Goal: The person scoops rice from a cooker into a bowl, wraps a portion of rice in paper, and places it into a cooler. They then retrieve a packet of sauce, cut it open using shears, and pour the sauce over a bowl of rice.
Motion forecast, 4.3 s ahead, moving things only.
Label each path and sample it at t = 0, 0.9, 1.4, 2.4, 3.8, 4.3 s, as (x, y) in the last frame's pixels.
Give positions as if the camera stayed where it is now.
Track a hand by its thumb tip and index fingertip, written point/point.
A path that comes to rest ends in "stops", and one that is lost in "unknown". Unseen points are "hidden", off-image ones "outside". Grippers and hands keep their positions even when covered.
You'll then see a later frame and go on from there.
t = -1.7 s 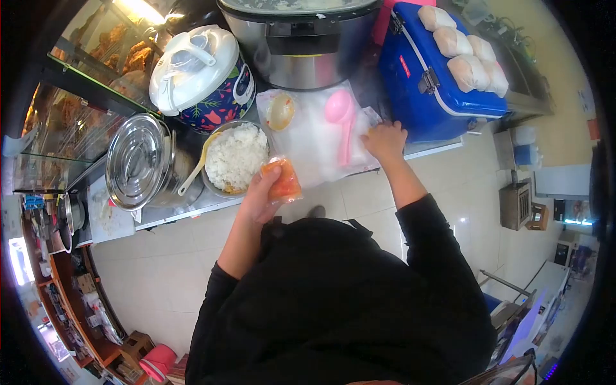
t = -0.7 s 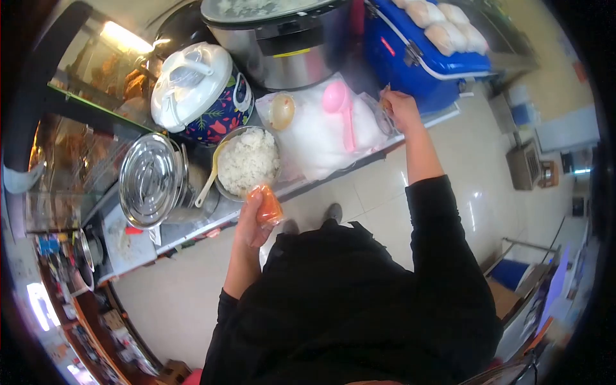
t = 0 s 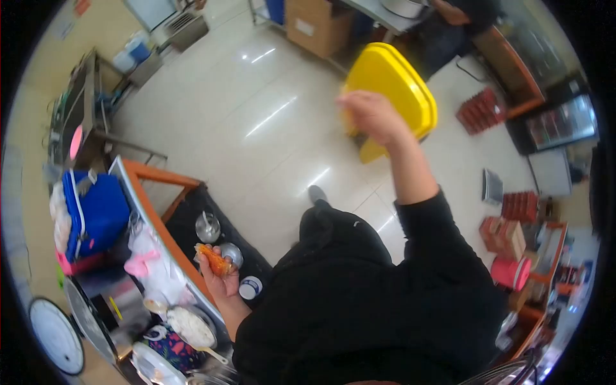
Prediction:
orange sauce packet: (214, 260) (316, 145) (249, 255) (181, 343) (192, 362) (197, 342)
orange sauce packet: (217, 262) (318, 147) (251, 253) (178, 341) (178, 340) (175, 315)
yellow trash bin lid: (393, 91) (392, 90) (409, 118) hidden hidden hidden
left hand: (199, 257)/(208, 248) (303, 143)/(316, 132) (239, 277)/(231, 257) (188, 343)/(186, 343) (192, 357)/(190, 357) (203, 344)/(199, 345)
right hand: (342, 103)/(340, 104) (431, 81)/(429, 85) (299, 230)/(278, 224) (179, 336)/(175, 338) (178, 339)/(182, 339) (171, 309)/(172, 314)

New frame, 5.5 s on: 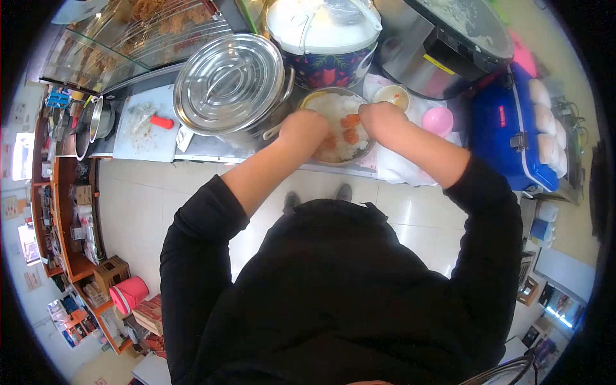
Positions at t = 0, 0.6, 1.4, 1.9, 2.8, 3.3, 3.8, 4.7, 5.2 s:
orange sauce packet: (327, 140) (328, 131) hidden hidden hidden hidden hidden hidden (306, 115)
orange sauce packet: (352, 121) (355, 114) (352, 107) hidden hidden hidden hidden hidden hidden
left hand: (312, 135)/(312, 133) (309, 128)/(311, 117) (315, 117)/(312, 115) (314, 113)/(313, 111) (318, 112)/(313, 104) (318, 120)/(310, 114) (315, 108)/(318, 106) (317, 112)/(315, 112) (303, 125)/(298, 120)
right hand: (372, 122)/(371, 119) (375, 112)/(371, 107) (369, 109)/(366, 107) (362, 103)/(362, 102) (364, 99)/(364, 98) (362, 101)/(358, 97) (363, 94)/(359, 96) (358, 99)/(356, 99) (370, 97)/(365, 94)

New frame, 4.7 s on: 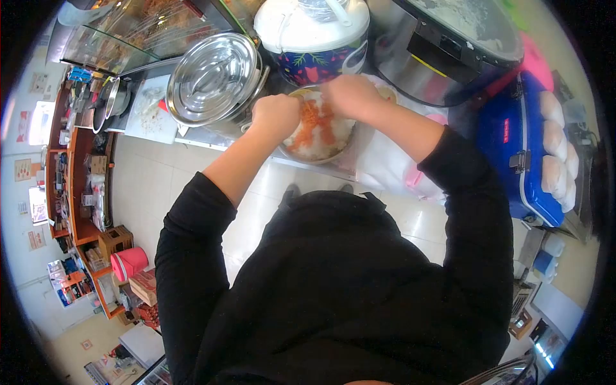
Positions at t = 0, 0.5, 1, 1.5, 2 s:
orange sauce packet: hidden (283, 112) (285, 112) (337, 204) outside
orange sauce packet: hidden hidden (342, 94) (341, 219) outside
left hand: (292, 110)/(292, 109) (280, 121)/(276, 116) (279, 119)/(282, 123) (324, 202)/(336, 203) (312, 347)/(331, 340)
right hand: (333, 98)/(332, 99) (350, 97)/(347, 94) (349, 102)/(347, 99) (329, 221)/(336, 209) outside

